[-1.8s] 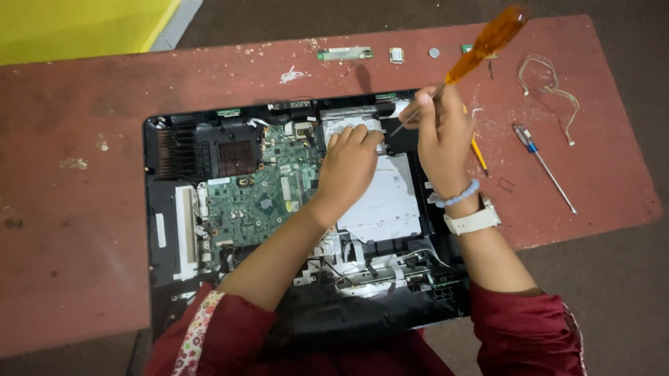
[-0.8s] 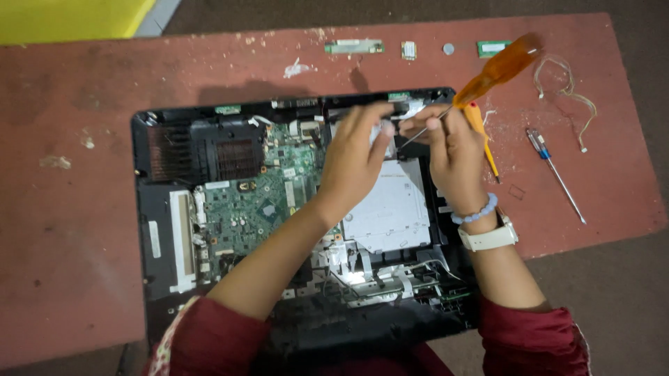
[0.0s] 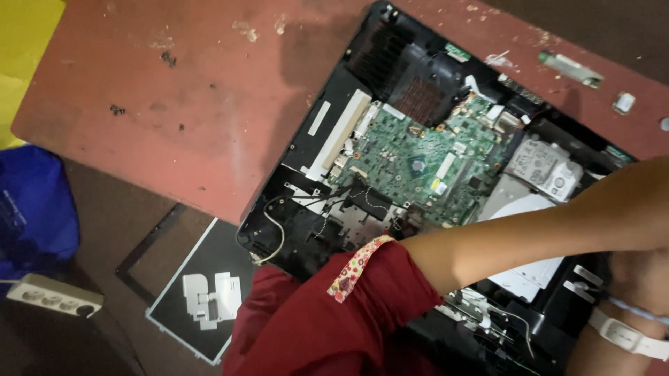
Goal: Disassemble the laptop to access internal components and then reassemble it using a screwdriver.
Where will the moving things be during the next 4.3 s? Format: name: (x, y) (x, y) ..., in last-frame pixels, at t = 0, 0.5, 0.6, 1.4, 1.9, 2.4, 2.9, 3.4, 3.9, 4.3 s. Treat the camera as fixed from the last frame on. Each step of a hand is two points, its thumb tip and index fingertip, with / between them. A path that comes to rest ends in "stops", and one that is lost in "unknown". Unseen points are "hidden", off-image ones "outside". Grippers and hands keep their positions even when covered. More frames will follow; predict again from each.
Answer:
long screwdriver with translucent orange handle: outside outside outside outside outside outside outside outside outside (620, 196)
right hand: (598, 165)/(614, 160) (640, 211)/outside (651, 205)/(662, 224) (640, 211)/(636, 215) (629, 204)/(629, 212) outside outside outside outside/(664, 200) (660, 186)/(645, 179)

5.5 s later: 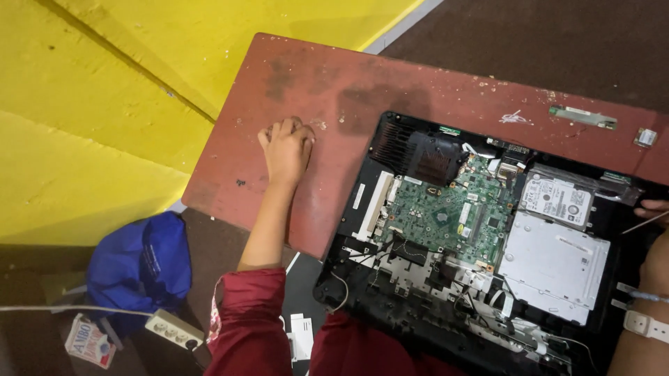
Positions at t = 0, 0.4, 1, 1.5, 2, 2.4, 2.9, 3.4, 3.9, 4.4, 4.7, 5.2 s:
long screwdriver with translucent orange handle: (650, 220) outside outside outside outside outside outside outside outside outside outside (596, 211)
silver hard drive with label: (556, 200) (556, 200) (556, 200) (556, 200) (568, 198) (576, 206) (555, 100) (483, 107) stops
left hand: (307, 140)/(312, 143) (317, 138)/(323, 135) (374, 218)/(366, 191) (402, 226)/(392, 194) (408, 224)/(392, 194) (404, 225)/(388, 194) (402, 226)/(389, 197) (401, 227)/(391, 195) (478, 238)/(474, 212) (501, 174)/(496, 184) (489, 181)/(497, 164) (480, 205)/(467, 198)
right hand: (666, 210)/(651, 201) outside outside (585, 205)/(601, 201) (604, 203)/(606, 203) (627, 207)/(633, 210) (591, 107)/(593, 103) (561, 106)/(577, 98) outside outside outside (558, 217)/(560, 216)

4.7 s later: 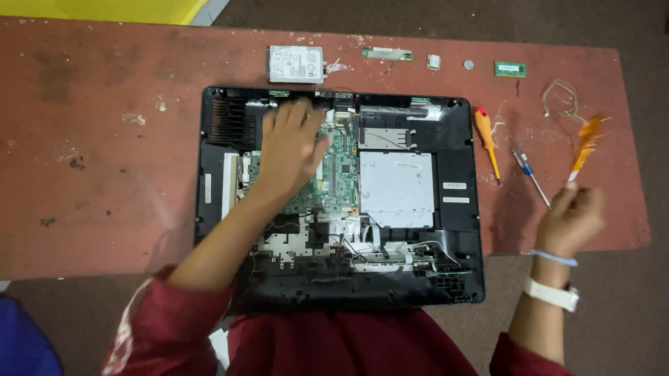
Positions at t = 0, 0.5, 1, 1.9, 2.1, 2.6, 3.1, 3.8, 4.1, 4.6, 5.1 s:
long screwdriver with translucent orange handle: (580, 160) (401, 135) (401, 151) (385, 135) (389, 141) (384, 148) (387, 142) (374, 145) (378, 136) (408, 107) (439, 101)
left hand: (323, 135)/(324, 116) (326, 160)/(313, 157) (324, 161)/(314, 154) (397, 157)/(404, 126) (378, 157)/(380, 150) (373, 160)/(375, 152) (369, 155)/(371, 149) (371, 159)/(364, 154) (370, 154)/(364, 153) (343, 137)/(353, 124) (354, 175)/(359, 163)
right hand: (573, 184)/(570, 186) (377, 150)/(380, 149) (380, 156)/(383, 158) (368, 159)/(372, 164) (372, 158)/(372, 158) (369, 164)/(367, 159) (365, 168)/(364, 162) (359, 164)/(357, 160) (361, 165)/(364, 167) (366, 155)/(361, 153) (374, 147)/(370, 147)

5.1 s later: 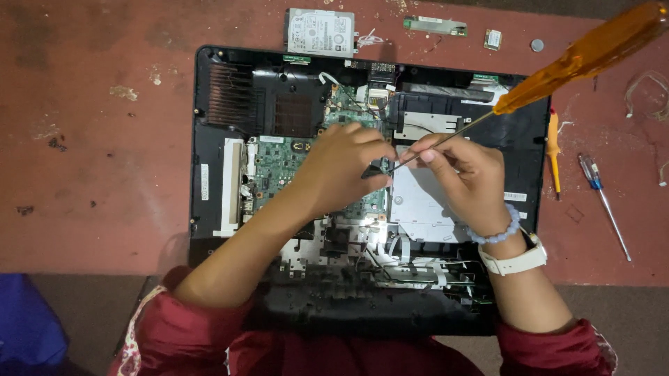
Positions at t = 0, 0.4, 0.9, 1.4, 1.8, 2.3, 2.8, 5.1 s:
long screwdriver with translucent orange handle: (523, 93) (540, 80) (502, 104) (519, 103) (388, 143) (320, 68) (346, 72) outside
flat silver optical drive: (426, 201) (426, 201) (426, 201) (426, 201) (426, 201) (436, 196) (461, 196) (147, 1)
left hand: (385, 178)/(393, 161) (365, 137)/(361, 146) (166, 153)/(168, 152) (123, 156)/(124, 139) (384, 199)/(391, 179) (330, 106)/(349, 133) (351, 112)/(358, 120) outside
right hand: (418, 148)/(411, 147) (438, 129)/(431, 133) (448, 127)/(443, 129) (445, 136)/(439, 138) (373, 202)/(370, 201) (383, 223)/(385, 140) (430, 221)/(429, 140) (235, 2)/(252, 6)

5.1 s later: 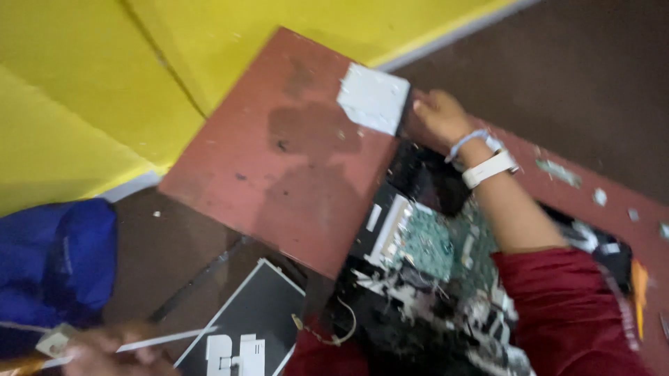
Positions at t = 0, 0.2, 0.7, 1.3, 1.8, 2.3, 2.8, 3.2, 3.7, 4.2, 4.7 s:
long screwdriver with translucent orange handle: (21, 366) (176, 231) (457, 144) (450, 138) (457, 137) (454, 140) (452, 140) (450, 144) (408, 121) (419, 123) (417, 126)
silver coin cell battery: (633, 215) (633, 215) (633, 215) (633, 215) (633, 215) (633, 215) (602, 196) (574, 179) (444, 201) stops
left hand: (121, 339)/(137, 356) (233, 233)/(252, 256) (475, 160)/(470, 171) (460, 160)/(452, 178) (467, 163)/(455, 182) (465, 168)/(454, 188) (466, 167)/(452, 186) (475, 167)/(466, 183) (432, 130)/(428, 142) (439, 134)/(428, 148) (436, 138)/(425, 149)
right hand: (416, 104)/(421, 109) (474, 147)/(472, 134) (576, 212)/(572, 193) (585, 212)/(612, 186) outside (668, 228)/outside (611, 197)/(617, 191) (576, 175)/(582, 174) (444, 198)/(439, 186) (436, 204)/(450, 191) (607, 195)/(604, 196)

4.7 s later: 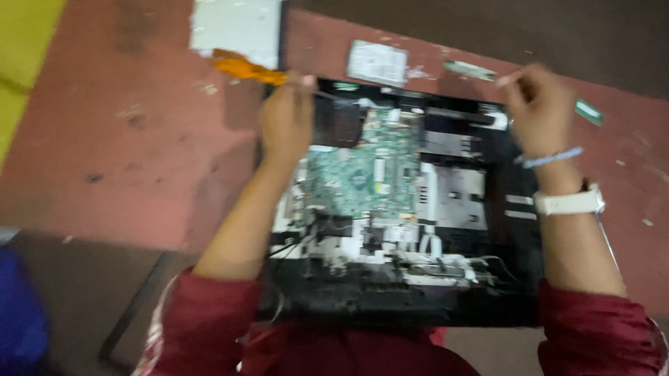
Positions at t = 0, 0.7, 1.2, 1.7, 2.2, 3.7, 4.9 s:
long screwdriver with translucent orange handle: (270, 76) (268, 95) (338, 195) (353, 222) stops
green RAM module: (589, 113) (587, 79) (369, 193) (371, 189) (386, 180) (395, 178) (396, 179)
left hand: (307, 81)/(306, 97) (308, 83)/(320, 87) (347, 156)/(338, 151) (374, 175)/(365, 160) (372, 162)/(378, 144) (379, 199)/(384, 172) (378, 198)/(391, 163)
right hand: (505, 82)/(503, 85) (592, 91)/(604, 78) (367, 182)/(362, 166) (360, 168)/(370, 151) (395, 193)/(399, 193) (407, 189)/(400, 185) (408, 187)/(401, 185)

